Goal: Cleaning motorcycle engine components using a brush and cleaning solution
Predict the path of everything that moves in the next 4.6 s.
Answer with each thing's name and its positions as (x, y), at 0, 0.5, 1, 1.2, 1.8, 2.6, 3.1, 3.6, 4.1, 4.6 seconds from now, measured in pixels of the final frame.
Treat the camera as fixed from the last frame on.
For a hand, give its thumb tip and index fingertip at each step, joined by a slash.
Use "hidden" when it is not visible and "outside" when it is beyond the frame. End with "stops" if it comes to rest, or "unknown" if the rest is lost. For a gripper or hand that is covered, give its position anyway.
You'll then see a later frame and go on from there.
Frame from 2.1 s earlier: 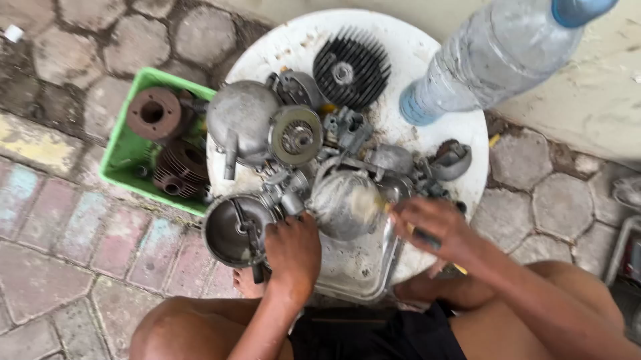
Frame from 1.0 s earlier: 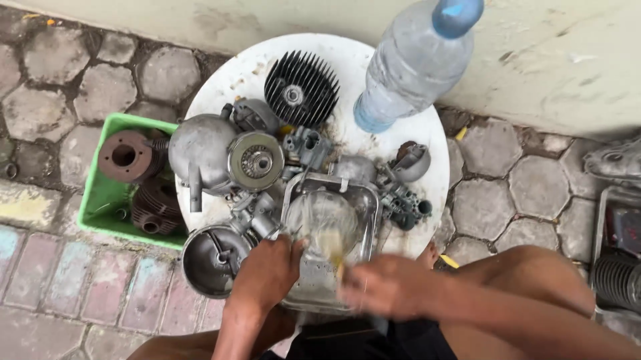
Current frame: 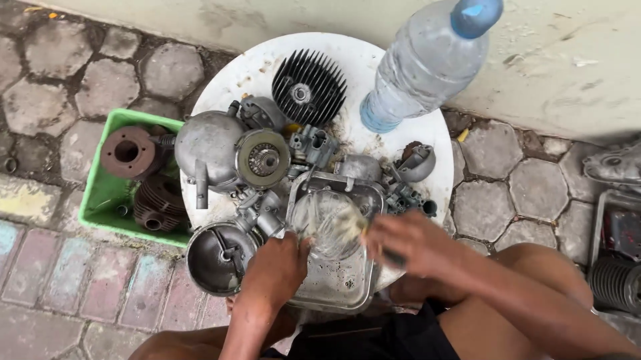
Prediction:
paintbrush with yellow ferrule and black-tipped handle: (373, 240) (368, 264) (360, 208) (365, 206) (334, 246) (340, 232) (326, 264) (331, 270) (319, 289) (309, 269)
left hand: (308, 240)/(297, 252) (308, 238)/(296, 251) (306, 244)/(289, 253) (305, 248)/(290, 259) (293, 259)/(291, 266) (282, 268)/(285, 268) (277, 266)/(277, 263) (272, 263)/(274, 265) (268, 260)/(272, 267) (268, 268)/(270, 274)
right hand: (370, 241)/(366, 242) (358, 268)/(365, 272) (352, 212)/(354, 214) (357, 202)/(355, 206) (333, 257)/(322, 253) (334, 235)/(332, 240) (322, 274)/(315, 274) (328, 281)/(322, 280) (324, 303)/(322, 297) (301, 284)/(301, 284)

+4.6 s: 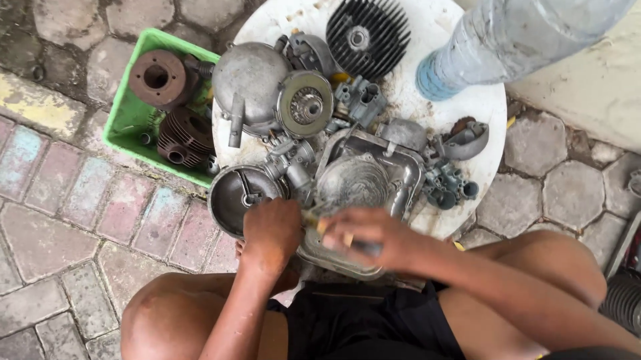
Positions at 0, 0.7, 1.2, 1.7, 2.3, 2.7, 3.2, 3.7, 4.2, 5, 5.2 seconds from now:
paintbrush with yellow ferrule and black-tipped handle: (339, 234) (382, 178) (408, 196) (414, 229) (437, 236) (427, 243) (418, 226) (416, 228) (411, 232) (432, 217) (463, 238)
round soapy metal engine cover with lever: (350, 187) (348, 198) (351, 193) (363, 180) (358, 195) (362, 191) (370, 187) (367, 190) (359, 202) (368, 188) (363, 190)
left hand: (291, 227)/(291, 233) (297, 228)/(298, 231) (317, 223)/(303, 221) (322, 211)/(317, 214) (342, 171)/(334, 194) (337, 159)/(343, 175) (355, 170)/(384, 139) (370, 180)/(360, 176) (363, 176)/(347, 175) (351, 184)/(338, 192) (358, 185)/(344, 180)
right hand: (329, 247)/(328, 247) (374, 185)/(368, 186) (397, 198)/(388, 195) (404, 228)/(430, 220) (427, 229)/(420, 237) (423, 243)/(413, 246) (410, 223)/(416, 231) (404, 226)/(420, 236) (400, 237)/(407, 238) (424, 227)/(410, 216) (464, 245)/(460, 241)

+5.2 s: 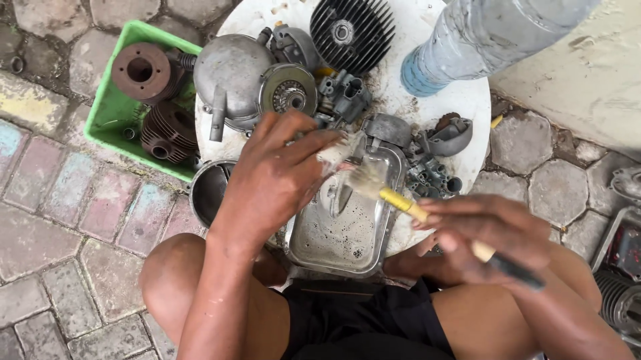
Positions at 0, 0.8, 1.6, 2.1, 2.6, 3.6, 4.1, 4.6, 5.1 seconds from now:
paintbrush with yellow ferrule and black-tipped handle: (441, 225) (372, 227) (389, 242) (402, 253) (386, 244) (412, 192) (404, 176) (410, 179) (401, 167)
round soapy metal engine cover with lever: (342, 178) (346, 167) (350, 169) (353, 161) (345, 150) (342, 164) (336, 174) (335, 172) (321, 163)
left hand: (337, 174)/(322, 168) (325, 169)/(324, 135) (329, 149)/(315, 151) (318, 124)/(290, 167) (303, 116)/(301, 138) (327, 144)/(320, 142) (341, 183)/(333, 174) (317, 187)/(330, 176) (281, 173)/(280, 177)
right hand: (441, 232)/(438, 228) (360, 229)/(363, 221) (377, 257)/(382, 238) (391, 268)/(409, 253) (378, 246)/(376, 242) (406, 182)/(399, 199) (388, 166)/(378, 177) (405, 172)/(388, 174) (390, 169)/(387, 165)

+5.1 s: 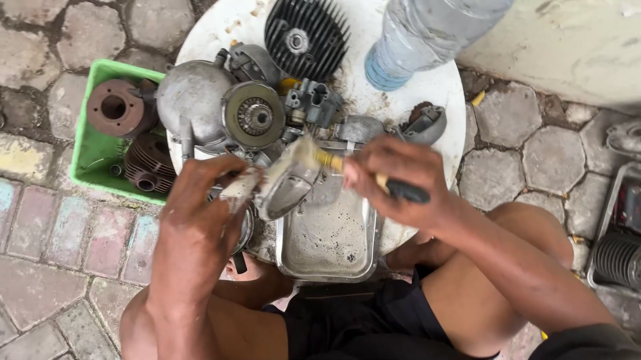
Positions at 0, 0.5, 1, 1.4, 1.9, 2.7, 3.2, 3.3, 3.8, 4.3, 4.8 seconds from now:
paintbrush with yellow ferrule and black-tipped handle: (363, 173) (383, 174) (358, 197) (338, 216) (323, 231) (324, 230) (331, 220) (337, 212) (326, 208) (328, 199) (317, 230)
round soapy metal engine cover with lever: (285, 180) (298, 179) (292, 176) (287, 174) (276, 180) (278, 180) (275, 183) stops
left hand: (246, 196)/(244, 200) (260, 215)/(246, 226) (295, 214)/(263, 215) (283, 213)/(242, 232) (285, 209)/(244, 230) (283, 204)/(247, 226) (277, 200)/(243, 214) (275, 199)/(248, 210) (265, 195)/(245, 200) (264, 192)/(226, 217) (264, 191)/(229, 211)
right hand: (353, 177)/(348, 173) (371, 173)/(377, 176) (352, 208)/(352, 197) (331, 227)/(336, 222) (315, 226)/(314, 228) (316, 237)/(306, 229) (323, 231)/(317, 223) (331, 217)/(337, 212) (320, 220)/(321, 210) (330, 216)/(322, 207) (313, 248)/(312, 239)

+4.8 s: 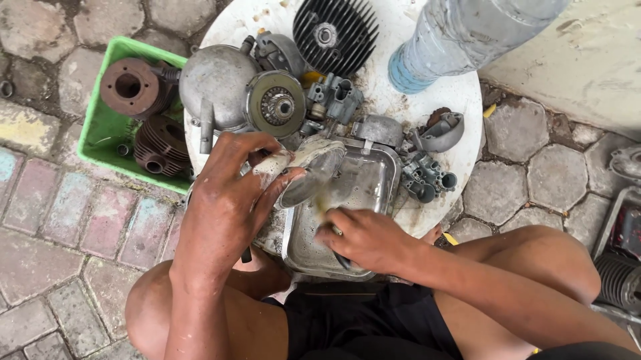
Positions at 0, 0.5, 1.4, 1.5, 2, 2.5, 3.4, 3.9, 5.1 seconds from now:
paintbrush with yellow ferrule and black-tipped handle: (330, 224) (334, 209) (351, 210) (366, 199) (376, 264) (344, 213) (348, 202) (341, 186) (374, 212)
round soapy metal engine cover with lever: (307, 172) (309, 170) (306, 181) (307, 182) (308, 187) (306, 181) (309, 182) (318, 181) (317, 181)
left hand: (297, 176)/(260, 193) (296, 170)/(260, 191) (291, 157)/(260, 166) (296, 163)/(261, 173) (313, 157)/(278, 175) (217, 133)/(258, 103) (179, 130)/(292, 114) (196, 111)/(294, 111) (292, 155)/(285, 140)
right hand: (325, 241)/(325, 232) (324, 222)/(333, 205) (345, 223)/(341, 217) (360, 215)/(355, 208) (368, 282)/(378, 272) (334, 232)/(334, 216) (348, 221)/(336, 213) (340, 196)/(330, 194) (367, 224)/(366, 218)

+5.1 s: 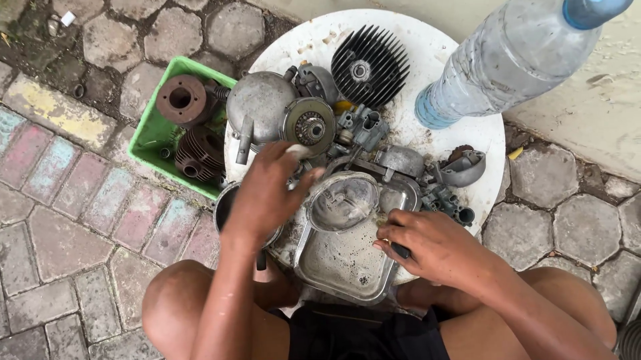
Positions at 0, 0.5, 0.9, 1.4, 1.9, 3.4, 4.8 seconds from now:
paintbrush with yellow ferrule and black-tipped handle: (390, 235) (388, 232) (391, 238) (380, 229) (423, 231) (378, 236) (382, 214)
round soapy metal engine cover with lever: (339, 199) (342, 204) (335, 197) (343, 184) (334, 166) (345, 154) (341, 165)
left hand: (319, 173)/(314, 158) (297, 175)/(292, 174) (299, 160)/(291, 185) (320, 130)/(331, 125) (290, 118)/(322, 133) (364, 156)/(350, 145) (342, 179)/(312, 167)
right hand: (382, 246)/(381, 240) (389, 252)/(388, 243) (389, 253)/(385, 245) (375, 241)/(369, 232) (426, 247)/(421, 237) (372, 242)/(370, 238) (383, 232)/(373, 223)

